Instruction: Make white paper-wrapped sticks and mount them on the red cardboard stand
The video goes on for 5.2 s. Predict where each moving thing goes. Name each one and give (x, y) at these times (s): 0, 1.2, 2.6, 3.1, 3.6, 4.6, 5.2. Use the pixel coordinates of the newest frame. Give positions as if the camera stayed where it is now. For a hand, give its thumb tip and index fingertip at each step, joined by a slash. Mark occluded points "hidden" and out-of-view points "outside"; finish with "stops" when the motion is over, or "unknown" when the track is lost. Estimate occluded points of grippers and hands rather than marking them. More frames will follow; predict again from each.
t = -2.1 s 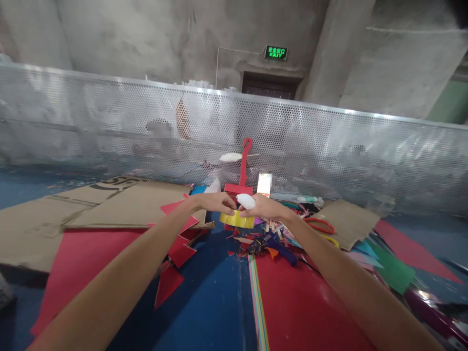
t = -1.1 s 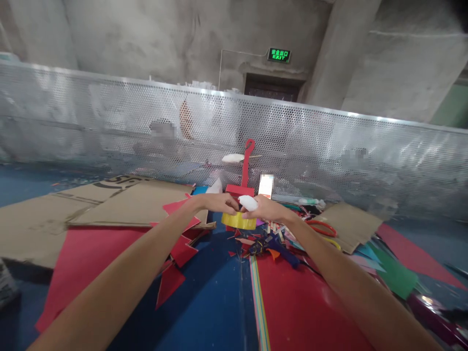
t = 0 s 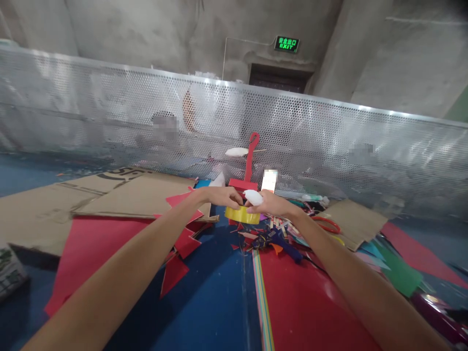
yellow tape roll: (242, 215) (242, 215) (249, 205) stops
white paper-wrapped stick: (254, 198) (254, 198) (261, 191) (270, 196) (266, 193) stops
left hand: (237, 210)/(239, 212) (237, 210)/(241, 212) (249, 187)/(248, 189) (256, 201)/(260, 192) (253, 191)/(253, 193) stops
right hand: (247, 213)/(247, 209) (247, 213)/(246, 209) (248, 195)/(254, 197) (257, 195)/(258, 192) (252, 196)/(251, 192) stops

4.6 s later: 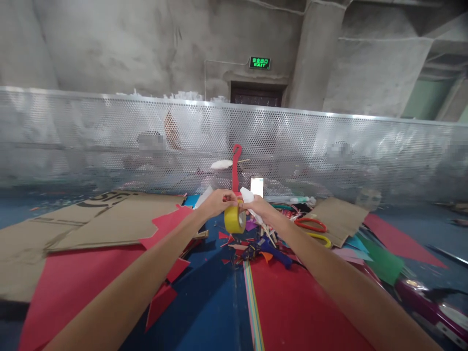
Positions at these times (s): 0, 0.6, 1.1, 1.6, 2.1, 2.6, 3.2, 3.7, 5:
right hand: (237, 206)/(239, 205) (238, 207)/(238, 205) (237, 208)/(236, 202) (233, 208)/(235, 205) (236, 206)/(236, 205) (238, 206)/(236, 204) (237, 205)/(239, 205) (239, 202)/(243, 204) (240, 202)/(243, 189)

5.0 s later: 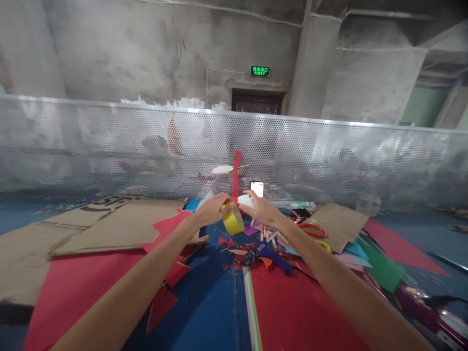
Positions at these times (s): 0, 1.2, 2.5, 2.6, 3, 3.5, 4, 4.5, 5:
white paper-wrapped stick: (246, 202) (253, 215) (254, 219) (255, 219) (247, 211) (248, 199) (259, 200) (258, 196) (257, 196)
left hand: (233, 205)/(232, 201) (236, 210)/(237, 205) (238, 211)/(240, 206) (238, 211)/(240, 207) (238, 212)/(240, 206) (235, 205)/(238, 208) stops
right hand: (240, 206)/(244, 193) (256, 197)/(254, 202) (258, 211)/(251, 210) (249, 207)/(244, 206) (246, 219)/(241, 215) (239, 206)/(242, 204) (251, 201)/(247, 196) (245, 200)/(250, 202) (246, 202)/(250, 197)

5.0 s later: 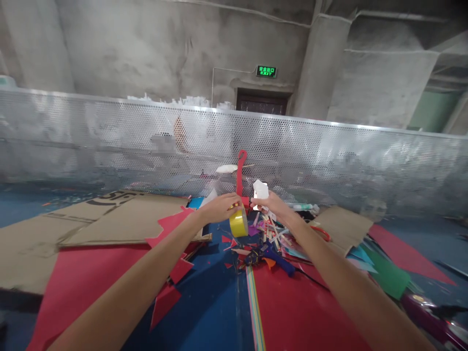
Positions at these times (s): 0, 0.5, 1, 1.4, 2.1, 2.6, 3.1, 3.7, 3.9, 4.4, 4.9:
yellow tape roll: (238, 222) (239, 223) (240, 223) (240, 223) (240, 222) (238, 221) (239, 220) (239, 221) (240, 222) (241, 224) (251, 215)
white paper-wrapped stick: (262, 196) (260, 203) (260, 203) (252, 203) (268, 198) (291, 191) (277, 191) (253, 201) (254, 200) (256, 201) (267, 199)
left hand: (241, 207)/(241, 209) (245, 205)/(243, 205) (244, 205)/(246, 203) (247, 204)/(244, 207) (246, 205)/(245, 208) (244, 207)/(244, 211) (238, 204)/(247, 201) (240, 204)/(244, 206) (239, 205)/(242, 208) (239, 210)/(245, 209) (238, 204)/(251, 204)
right hand: (251, 202)/(255, 197) (248, 206)/(249, 207) (249, 209)/(249, 207) (246, 214)/(241, 207) (262, 199)/(256, 194) (293, 173)/(292, 179) (266, 184)/(269, 187) (245, 209)/(243, 202) (244, 205)/(243, 201) (243, 205)/(246, 200) (254, 197)/(256, 197)

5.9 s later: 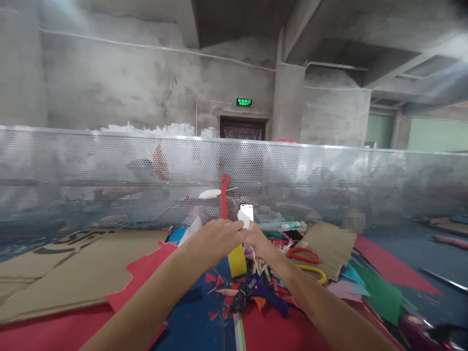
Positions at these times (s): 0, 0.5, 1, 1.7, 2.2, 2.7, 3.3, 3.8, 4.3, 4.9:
yellow tape roll: (237, 260) (229, 256) (232, 254) (225, 262) (209, 268) (210, 268) (217, 259) (215, 257) (218, 260) (217, 263)
white paper-wrapped stick: (244, 221) (239, 228) (245, 227) (253, 222) (286, 250) (285, 251) (311, 230) (312, 225) (268, 229) (261, 233)
yellow-handled scissors: (309, 271) (309, 271) (309, 271) (309, 271) (309, 271) (301, 272) (323, 253) (323, 251) (268, 249) (261, 251)
left hand: (227, 238)/(241, 239) (221, 226)/(230, 230) (222, 223)/(233, 228) (224, 205)/(226, 211) (218, 204)/(219, 210) (214, 204)/(218, 209) (215, 202)/(221, 205) (216, 203)/(222, 205) (218, 202)/(223, 206) (224, 203)/(228, 208)
right hand: (230, 229)/(233, 224) (228, 241)/(227, 232) (233, 232)/(234, 227) (245, 234)/(245, 229) (305, 266)/(294, 255) (304, 269)/(297, 256) (326, 253)/(316, 239) (322, 248)/(314, 231) (278, 249)/(267, 233) (269, 251)/(264, 237)

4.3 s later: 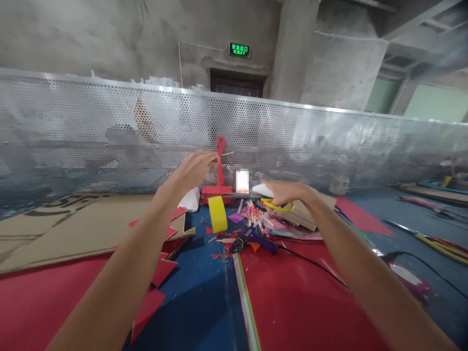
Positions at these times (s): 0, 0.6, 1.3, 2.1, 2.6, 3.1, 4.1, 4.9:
white paper-wrapped stick: (263, 190) (255, 194) (266, 193) (279, 192) (227, 195) (221, 188) (245, 178) (254, 179)
yellow-handled scissors: (265, 202) (259, 203) (275, 210) (304, 224) stops
left hand: (213, 163)/(219, 168) (220, 164)/(224, 169) (224, 162)/(225, 165) (227, 206)/(225, 207) (220, 207)/(218, 208) (199, 182)/(198, 182) (239, 189)/(244, 184) (253, 204)/(247, 204)

